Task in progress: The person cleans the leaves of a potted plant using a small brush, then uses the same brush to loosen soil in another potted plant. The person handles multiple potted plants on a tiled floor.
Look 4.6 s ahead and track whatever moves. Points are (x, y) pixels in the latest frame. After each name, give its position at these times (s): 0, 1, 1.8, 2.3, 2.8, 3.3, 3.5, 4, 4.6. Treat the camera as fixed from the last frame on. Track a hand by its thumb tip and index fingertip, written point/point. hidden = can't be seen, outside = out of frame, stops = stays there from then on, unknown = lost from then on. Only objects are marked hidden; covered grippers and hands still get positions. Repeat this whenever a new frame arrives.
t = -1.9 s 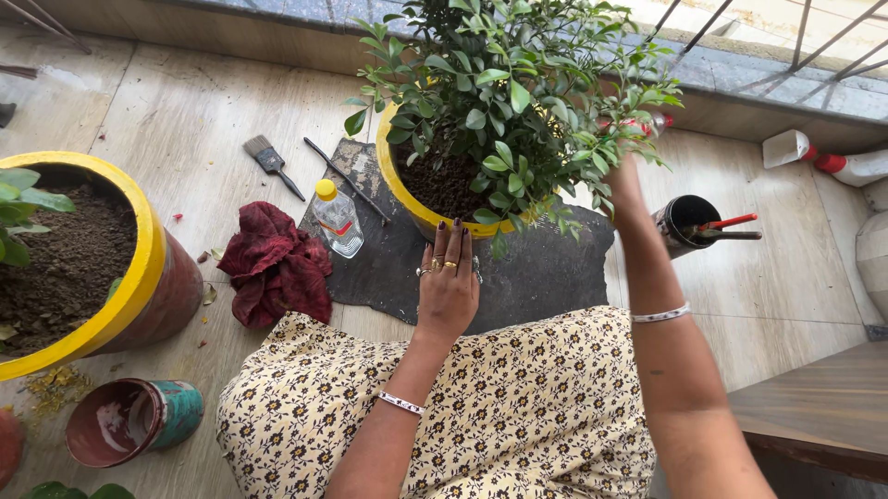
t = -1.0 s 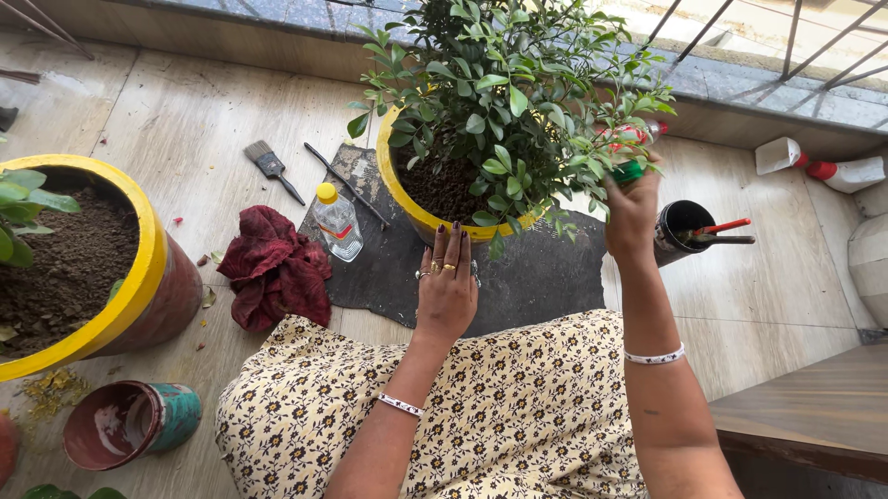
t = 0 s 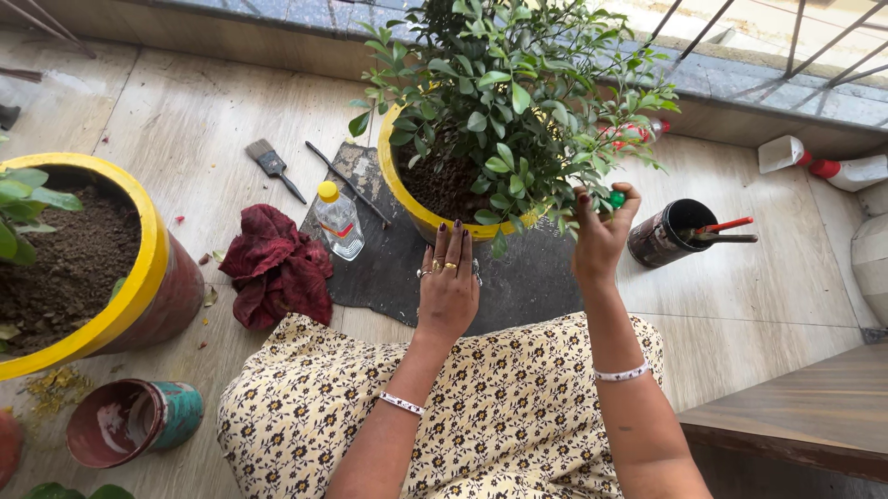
green-handled screwdriver: (605, 201) (564, 218) (479, 189) (470, 180) (583, 207) (613, 189) (604, 185) hidden hidden
right hand: (587, 196)/(612, 184) (546, 213)/(575, 213) (487, 202)/(501, 199) (473, 197)/(487, 197) (562, 205)/(587, 197) (587, 189)/(618, 176) (579, 192)/(603, 173) (599, 180)/(610, 168) (575, 178)/(585, 151)

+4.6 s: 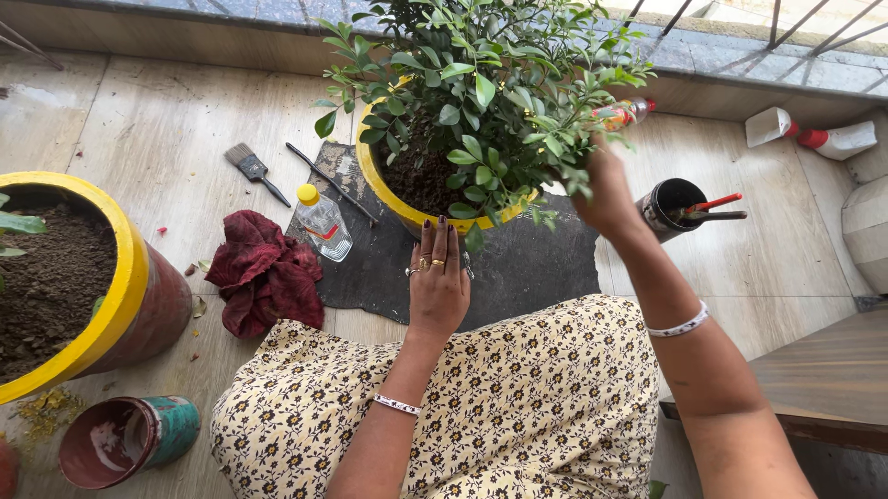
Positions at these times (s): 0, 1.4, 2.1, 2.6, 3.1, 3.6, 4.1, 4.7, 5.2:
green-handled screwdriver: hidden (592, 173) (566, 189) (572, 194) (590, 198) (578, 210) (587, 210) stops
left hand: (463, 268)/(450, 228) (464, 268)/(450, 228) (461, 267)/(448, 228) (462, 269)/(450, 229) (463, 269)/(451, 228) (469, 261)/(435, 230) (537, 210)/(522, 182) (520, 203)/(506, 211) (511, 220)/(507, 197)
right hand: (559, 165)/(569, 137) (574, 180)/(594, 162) (545, 195)/(566, 170) (558, 185)/(573, 184) (582, 189)/(600, 190) (578, 221)/(596, 225) (597, 224)/(613, 229) stops

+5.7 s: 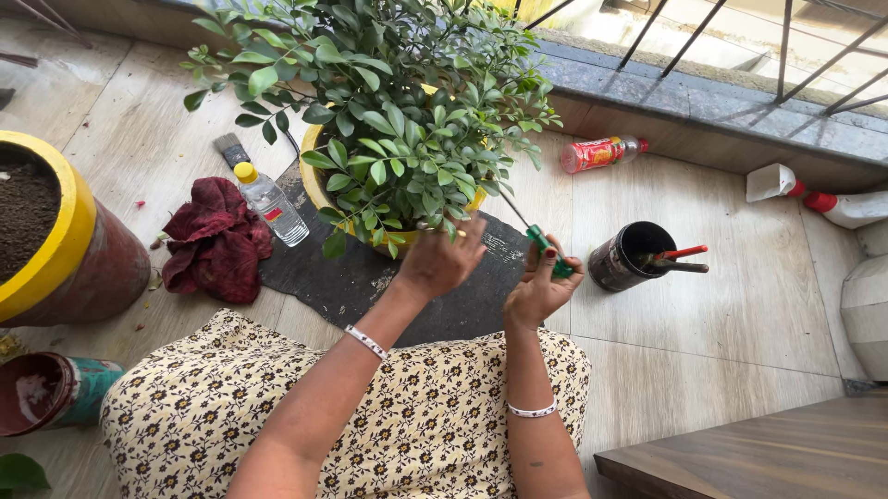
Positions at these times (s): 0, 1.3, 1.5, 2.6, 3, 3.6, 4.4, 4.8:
green-handled screwdriver: (536, 237) (517, 176) (503, 160) (527, 97) (512, 88) (509, 96) (507, 104) (505, 115)
left hand: (484, 248)/(479, 216) (415, 161)/(426, 141) (419, 159)/(429, 139) (424, 160)/(434, 144) stops
right hand: (553, 254)/(565, 258) (524, 185)/(539, 186) (513, 160)/(527, 156) (520, 94)/(532, 89) (496, 93)/(507, 82) (491, 104)/(492, 89) (500, 110)/(512, 98) (506, 109)/(519, 101)

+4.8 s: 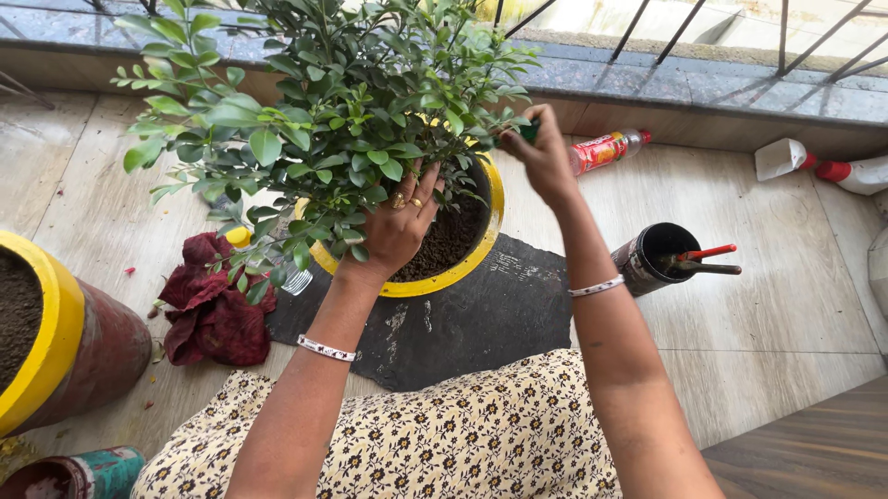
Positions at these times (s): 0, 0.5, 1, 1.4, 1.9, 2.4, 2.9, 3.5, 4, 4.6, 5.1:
green-handled screwdriver: (508, 134) (501, 142) (501, 139) (498, 152) (500, 171) (504, 176) (513, 186) (504, 175) (500, 164) (509, 137) (511, 123)
right hand: (508, 129)/(522, 118) (514, 135)/(532, 123) (509, 137)/(531, 126) (505, 152)/(525, 141) (497, 167)/(513, 158) (507, 172)/(527, 155) (519, 179)/(541, 161) (513, 165)/(530, 154) (513, 155)/(528, 148) (532, 129)/(546, 120) (500, 121)/(514, 109)

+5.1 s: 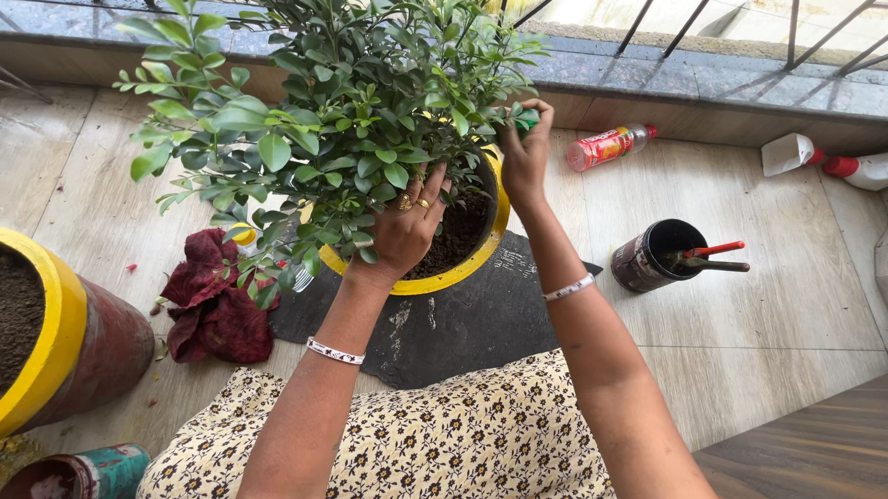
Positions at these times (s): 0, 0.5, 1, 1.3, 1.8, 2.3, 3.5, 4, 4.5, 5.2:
green-handled screwdriver: (515, 122) (505, 115) (503, 111) (506, 109) (519, 114) (505, 138) (513, 167) (520, 171) (507, 176) (503, 200)
right hand: (504, 119)/(518, 107) (491, 128)/(496, 102) (487, 115)/(494, 103) (493, 115)/(487, 103) (513, 108)/(527, 99) (514, 130)/(530, 126) (535, 163)/(552, 158) (531, 169)/(549, 168) (512, 178)/(532, 173) (507, 195)/(528, 185)

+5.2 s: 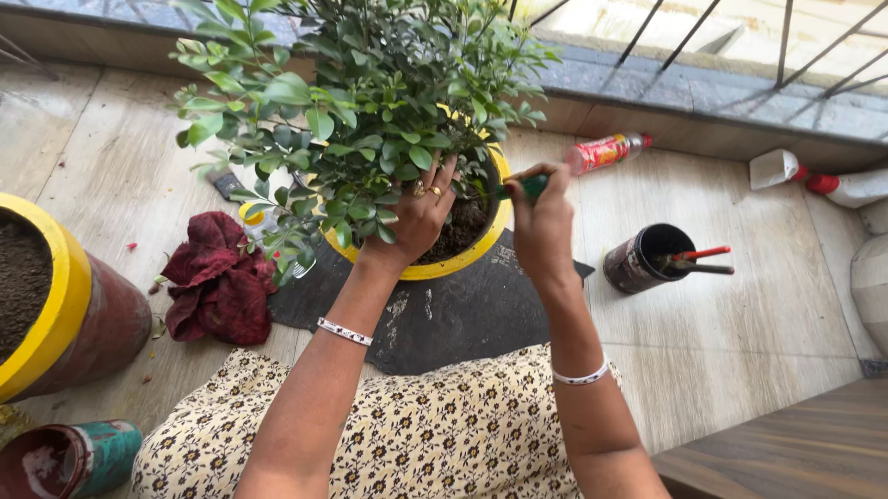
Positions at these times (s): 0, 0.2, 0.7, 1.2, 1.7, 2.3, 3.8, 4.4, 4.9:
green-handled screwdriver: (509, 191) (519, 180) (516, 197) (507, 219) (508, 221) (539, 197) (494, 284) (453, 282) (385, 310)
left hand: (445, 196)/(444, 182) (443, 198)/(443, 181) (443, 193)/(447, 177) (447, 191)/(448, 176) (444, 192)/(450, 174) (448, 189)/(451, 176) (460, 273)/(482, 244) (345, 298)/(327, 266) (351, 289)/(334, 256)
right hand: (514, 187)/(535, 178) (521, 178)/(544, 171) (516, 185)/(538, 177) (512, 204)/(535, 196) (523, 212)/(541, 206) (554, 197)/(571, 199) (488, 281)/(503, 280) (460, 295)/(481, 295) (379, 317)/(397, 321)

